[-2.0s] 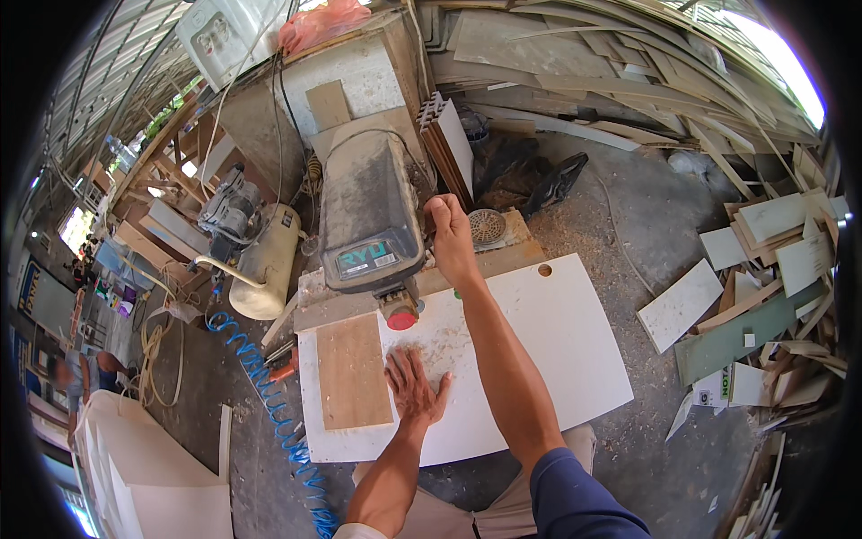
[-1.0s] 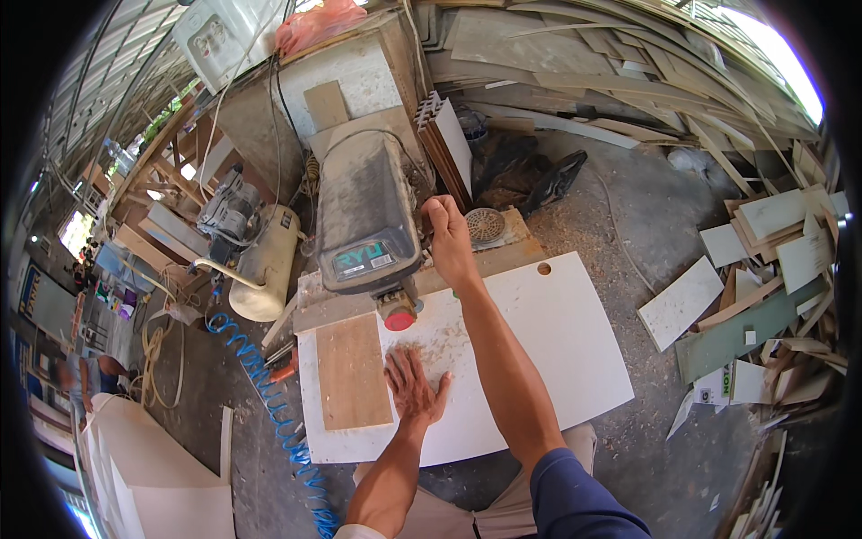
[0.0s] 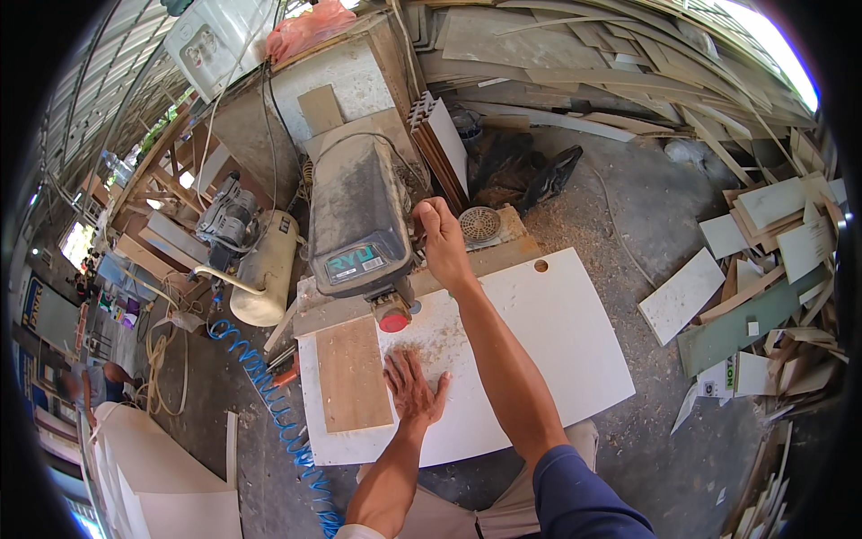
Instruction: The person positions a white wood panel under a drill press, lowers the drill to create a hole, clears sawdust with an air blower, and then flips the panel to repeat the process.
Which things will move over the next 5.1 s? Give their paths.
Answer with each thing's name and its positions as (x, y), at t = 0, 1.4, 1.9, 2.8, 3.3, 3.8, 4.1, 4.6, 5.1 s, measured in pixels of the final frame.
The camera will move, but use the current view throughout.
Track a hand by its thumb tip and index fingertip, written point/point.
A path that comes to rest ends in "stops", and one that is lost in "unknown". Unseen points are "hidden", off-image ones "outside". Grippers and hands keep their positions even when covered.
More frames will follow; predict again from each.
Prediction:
right hand: (425, 203)/(418, 216) (425, 205)/(416, 218) (425, 207)/(417, 221) (426, 210)/(417, 222) (427, 213)/(418, 224) (429, 218)/(420, 229) (429, 221)/(420, 231) (431, 225)/(421, 235) (433, 230)/(421, 240)

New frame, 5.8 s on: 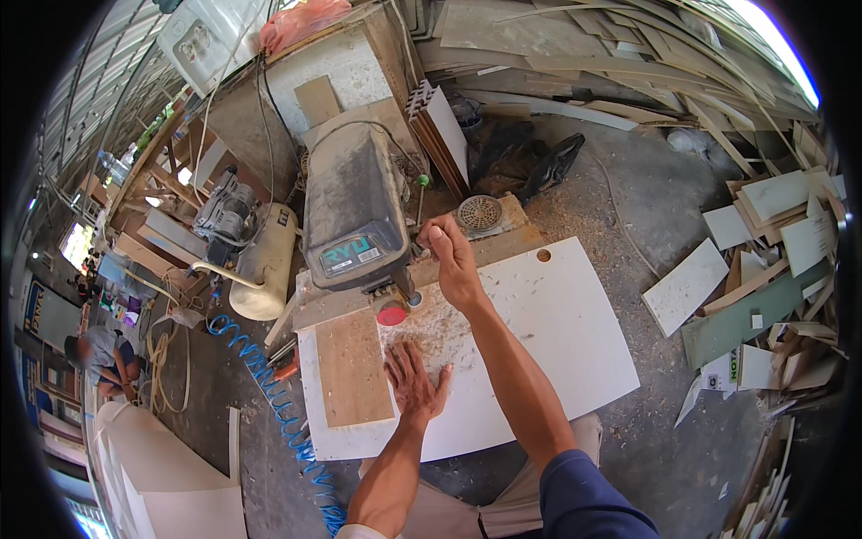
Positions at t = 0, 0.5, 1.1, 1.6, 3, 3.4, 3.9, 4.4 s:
right hand: (434, 227)/(422, 237) (436, 232)/(423, 243) (437, 238)/(425, 246) (439, 243)/(426, 251) (443, 256)/(431, 260) (444, 259)/(431, 263) (444, 262)/(431, 266) (446, 264)/(433, 271)

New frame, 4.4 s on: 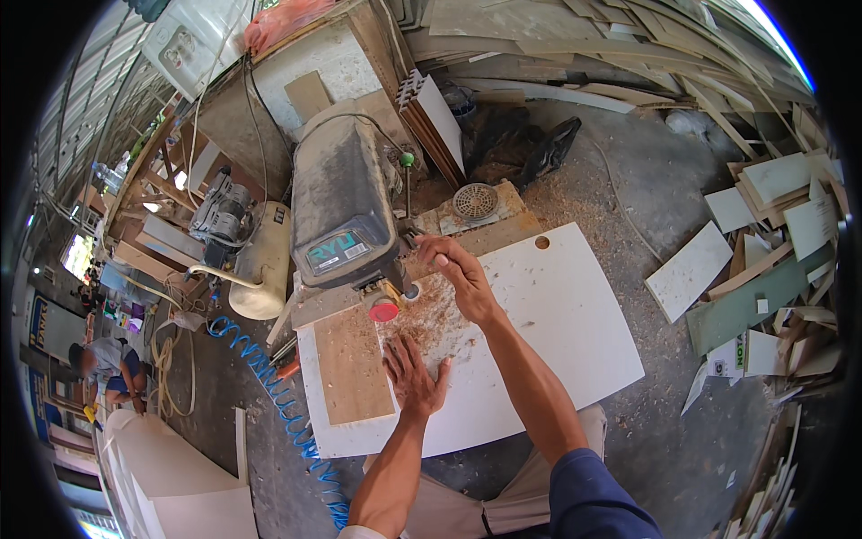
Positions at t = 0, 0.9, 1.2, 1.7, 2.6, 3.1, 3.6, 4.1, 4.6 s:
right hand: (439, 256)/(427, 263) (440, 263)/(430, 267) (441, 264)/(432, 267) (442, 260)/(431, 265) (432, 247)/(423, 246) (437, 265)/(432, 260) (438, 264)/(433, 257) (403, 161)/(401, 160) (426, 243)/(425, 243)

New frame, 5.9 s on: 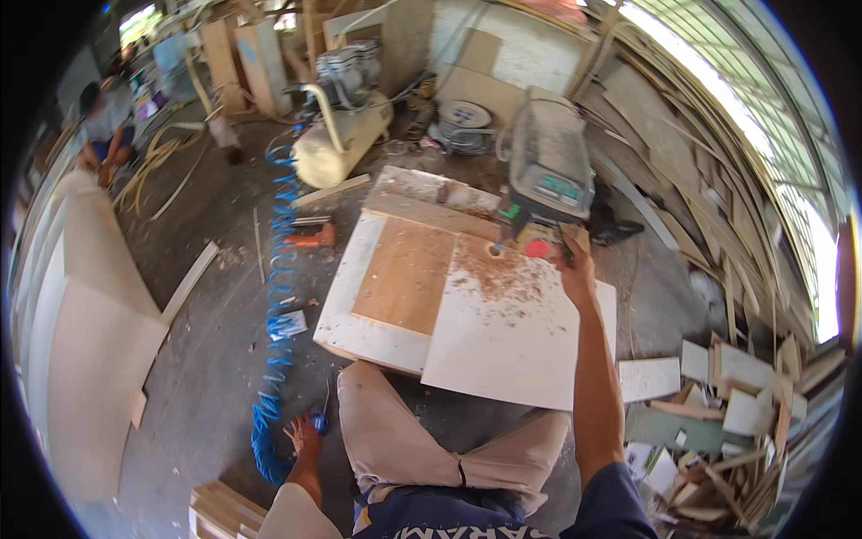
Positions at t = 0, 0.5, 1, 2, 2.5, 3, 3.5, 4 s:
blue air blow gun with coiled hose: (319, 419) (292, 363) (408, 318) (462, 347) (447, 325) (534, 324) (555, 324) (344, 366)
left hand: (321, 438)/(302, 412) (303, 371)/(306, 367) (408, 324)/(389, 323) (460, 354)/(435, 358) (450, 336)/(431, 344) (530, 330)/(510, 330) (550, 332)/(534, 331) (349, 372)/(330, 374)

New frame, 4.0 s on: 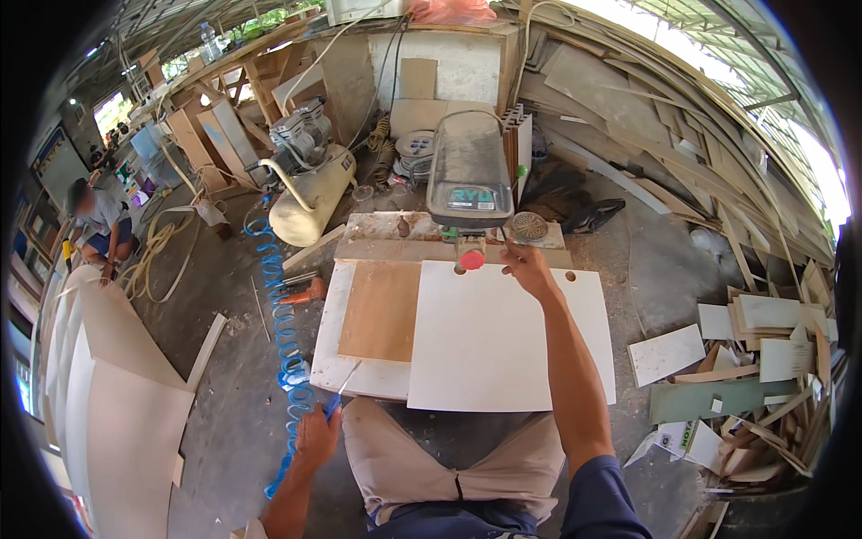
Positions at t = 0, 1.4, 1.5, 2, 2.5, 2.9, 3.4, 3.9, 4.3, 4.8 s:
white wood panel: (512, 337) (512, 337) (512, 337) (512, 337) (512, 337) (512, 337) (512, 337) (512, 337) (512, 351) (511, 359)
blue air blow gun with coiled hose: (333, 403) (399, 301) (415, 301) (428, 300) (414, 308) (307, 408) (322, 478) (336, 484) stops
left hand: (341, 408)/(327, 413) (408, 308)/(398, 320) (418, 303)/(406, 314) (432, 301)/(424, 320) (421, 312)/(411, 329) (312, 413)/(305, 406) (323, 479)/(316, 467) (416, 388)/(410, 393) (428, 425)/(426, 423) (427, 436)/(430, 433)
right hand: (501, 252)/(504, 242) (505, 250)/(507, 240) (504, 250)/(507, 241) (505, 251)/(507, 241) (503, 248)/(505, 239) (502, 255)/(507, 244) (498, 251)/(506, 241) (502, 250)/(509, 241) (497, 251)/(502, 244) (573, 320)/(590, 317)

